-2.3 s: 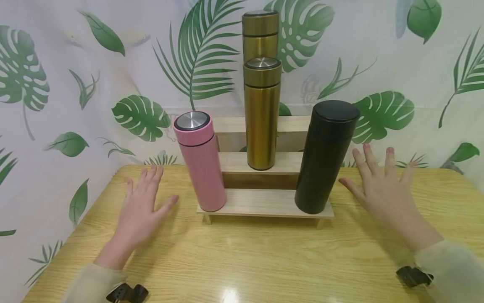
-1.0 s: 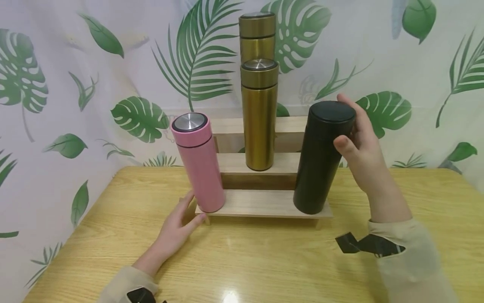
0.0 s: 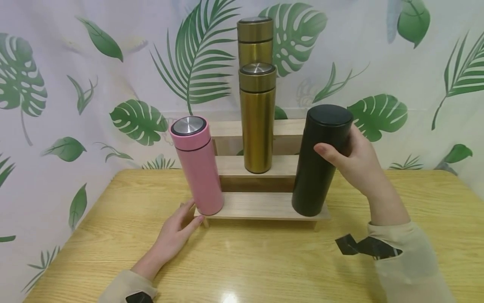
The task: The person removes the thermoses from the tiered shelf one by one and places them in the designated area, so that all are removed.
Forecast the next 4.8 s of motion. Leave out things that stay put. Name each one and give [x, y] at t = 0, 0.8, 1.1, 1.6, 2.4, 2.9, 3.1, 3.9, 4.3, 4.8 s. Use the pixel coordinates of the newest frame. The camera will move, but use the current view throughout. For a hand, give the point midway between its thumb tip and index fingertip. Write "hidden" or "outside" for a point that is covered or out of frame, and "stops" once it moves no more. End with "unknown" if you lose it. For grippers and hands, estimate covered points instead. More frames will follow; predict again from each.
black thermos: [318, 161] [319, 160] [326, 159] [366, 151] [409, 151] [411, 149] [412, 151] [419, 150] stops
right hand: [321, 136] [322, 136] [330, 133] [363, 123] [414, 121] [414, 132] [414, 133] [369, 108] [293, 115] [266, 128]

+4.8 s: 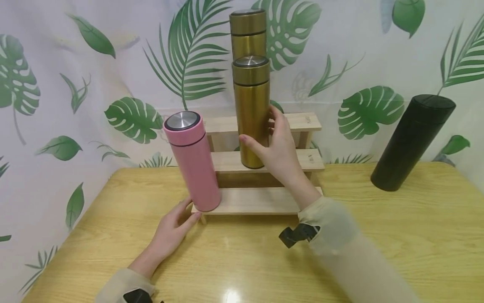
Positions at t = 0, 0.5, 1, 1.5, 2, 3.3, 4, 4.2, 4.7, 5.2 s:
gold thermos: [253, 114] [253, 115] [278, 109] [363, 87] [378, 108] [353, 137] [353, 133] stops
gold thermos: [249, 40] [249, 40] [249, 40] [249, 40] [249, 40] [249, 40] [249, 40] [249, 40] [249, 40] [251, 72]
right hand: [261, 123] [260, 131] [276, 129] [341, 109] [364, 119] [355, 132] [307, 103] [280, 96] [257, 41] [250, 40]

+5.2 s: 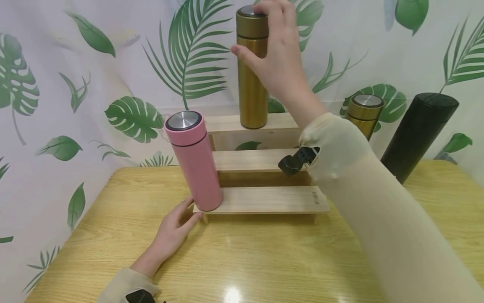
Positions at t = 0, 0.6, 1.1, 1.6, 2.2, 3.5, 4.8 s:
gold thermos: [253, 71] [255, 81] [306, 133] [391, 157] [413, 169] [424, 170] [424, 170]
pink thermos: [197, 162] [197, 162] [197, 162] [197, 162] [197, 162] [197, 162] [209, 166]
right hand: [251, 38] [258, 55] [308, 85] [393, 104] [417, 123] [283, 129] [212, 141]

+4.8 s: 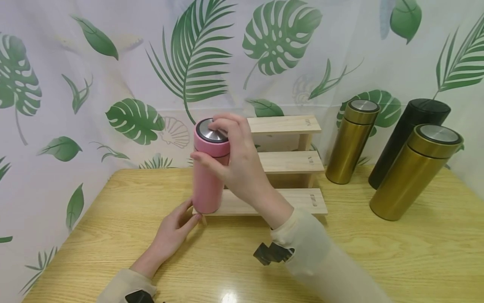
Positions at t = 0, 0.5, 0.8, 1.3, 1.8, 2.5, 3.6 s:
pink thermos: [209, 167] [225, 171] [267, 173] [341, 162] [364, 166] [356, 166] [356, 166]
right hand: [213, 143] [239, 142] [270, 139] [345, 120] [364, 125] [357, 130] [357, 131]

